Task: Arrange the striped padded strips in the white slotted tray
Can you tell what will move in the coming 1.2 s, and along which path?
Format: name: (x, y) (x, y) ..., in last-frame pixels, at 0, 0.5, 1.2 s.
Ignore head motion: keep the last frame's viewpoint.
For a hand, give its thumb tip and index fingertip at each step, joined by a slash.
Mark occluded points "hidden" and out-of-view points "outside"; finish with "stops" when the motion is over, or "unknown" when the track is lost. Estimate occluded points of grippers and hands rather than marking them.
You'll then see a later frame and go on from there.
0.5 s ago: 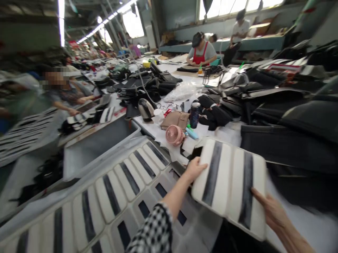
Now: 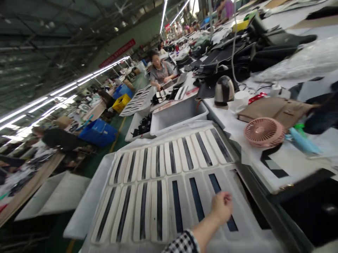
left hand: (232, 203)/(232, 196) (138, 196)/(137, 191) (137, 192)/(135, 190)

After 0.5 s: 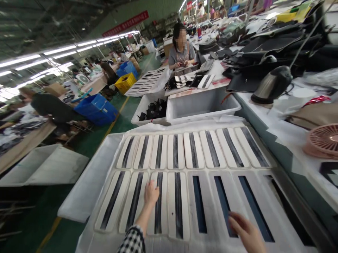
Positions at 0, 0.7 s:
right hand: (230, 218)/(228, 215) (175, 194)/(178, 197)

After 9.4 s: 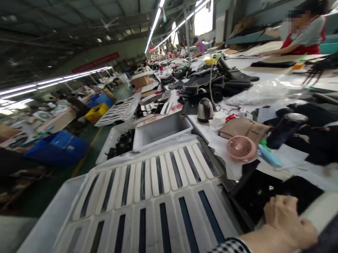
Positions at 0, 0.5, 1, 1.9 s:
white padded strip with dark stripe: (89, 195) (89, 195) (89, 195) (73, 203)
left hand: (309, 225)/(295, 200) (123, 209)/(125, 199) (78, 202)/(74, 200) (59, 209)/(68, 205)

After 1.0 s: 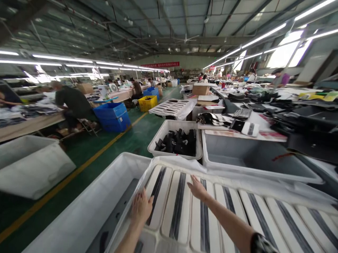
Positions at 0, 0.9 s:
white padded strip with dark stripe: (155, 195) (148, 197)
left hand: (149, 197)/(143, 189) (138, 198)/(142, 195)

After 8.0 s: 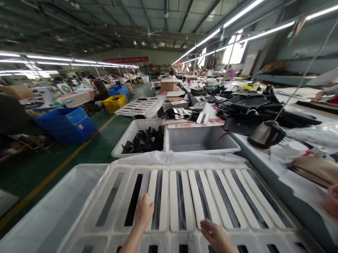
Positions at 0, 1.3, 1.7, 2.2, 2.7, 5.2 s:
white padded strip with dark stripe: (157, 200) (153, 198) (155, 194) (155, 192) (149, 195) hidden
white padded strip with dark stripe: (181, 200) (177, 197) (179, 194) (182, 195) (169, 184) hidden
left hand: (150, 202)/(150, 194) (150, 195)/(153, 196) (149, 203)/(154, 204) (149, 222)/(154, 217) (144, 216)/(146, 214) (200, 208)/(192, 199)
right hand: (201, 231)/(199, 231) (181, 188)/(181, 193) (185, 204)/(182, 205) (189, 222)/(185, 220) (171, 206)/(178, 210) (272, 247)/(260, 236)

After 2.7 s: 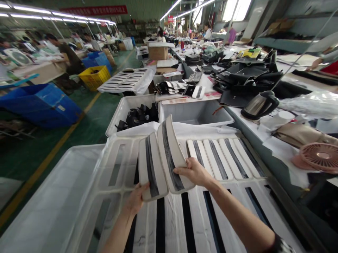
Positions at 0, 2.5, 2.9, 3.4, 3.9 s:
left hand: (150, 182)/(151, 181) (196, 171)/(189, 166) (196, 166)/(192, 164) (201, 158)/(198, 158) (201, 161)/(198, 163)
right hand: (175, 173)/(181, 176) (250, 190)/(241, 185) (209, 143)/(209, 139) (211, 142)/(212, 141) (221, 138)/(220, 139)

